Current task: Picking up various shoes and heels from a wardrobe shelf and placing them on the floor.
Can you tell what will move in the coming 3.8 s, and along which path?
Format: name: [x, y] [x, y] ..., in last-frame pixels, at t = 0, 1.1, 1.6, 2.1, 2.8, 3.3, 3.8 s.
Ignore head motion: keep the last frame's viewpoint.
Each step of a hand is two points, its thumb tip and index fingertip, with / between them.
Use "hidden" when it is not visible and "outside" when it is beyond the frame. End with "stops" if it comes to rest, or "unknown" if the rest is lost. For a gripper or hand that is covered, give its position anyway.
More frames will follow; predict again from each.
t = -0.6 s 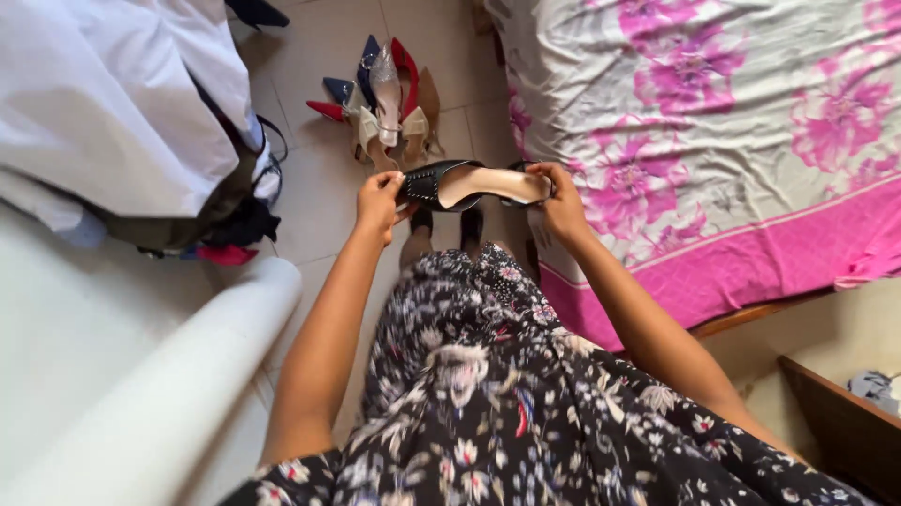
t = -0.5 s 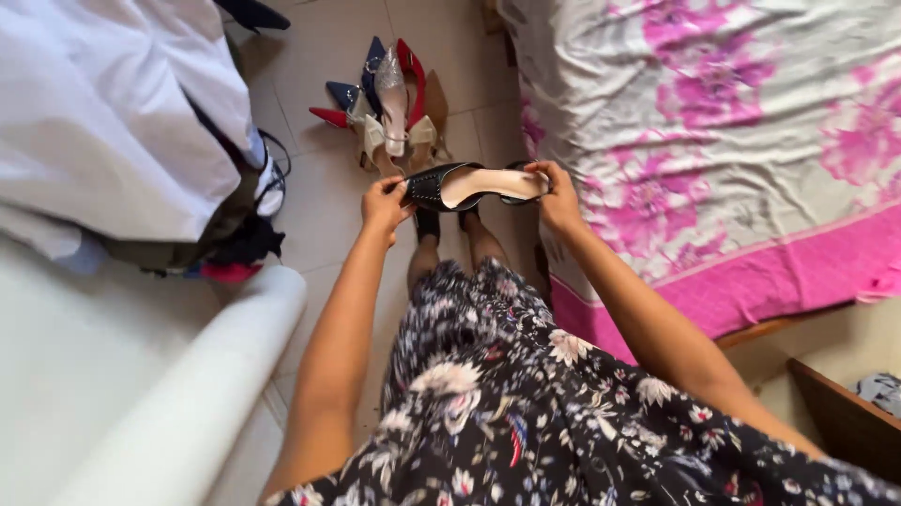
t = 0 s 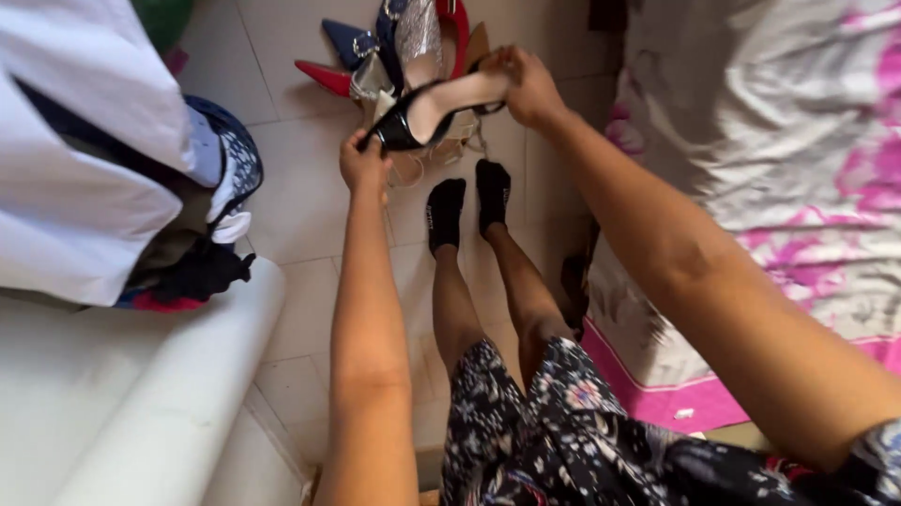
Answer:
left hand: [376, 140]/[363, 134] [628, 313]/[641, 289] outside outside outside outside outside
right hand: [515, 87]/[498, 61] [717, 349]/[718, 324] outside outside outside outside outside

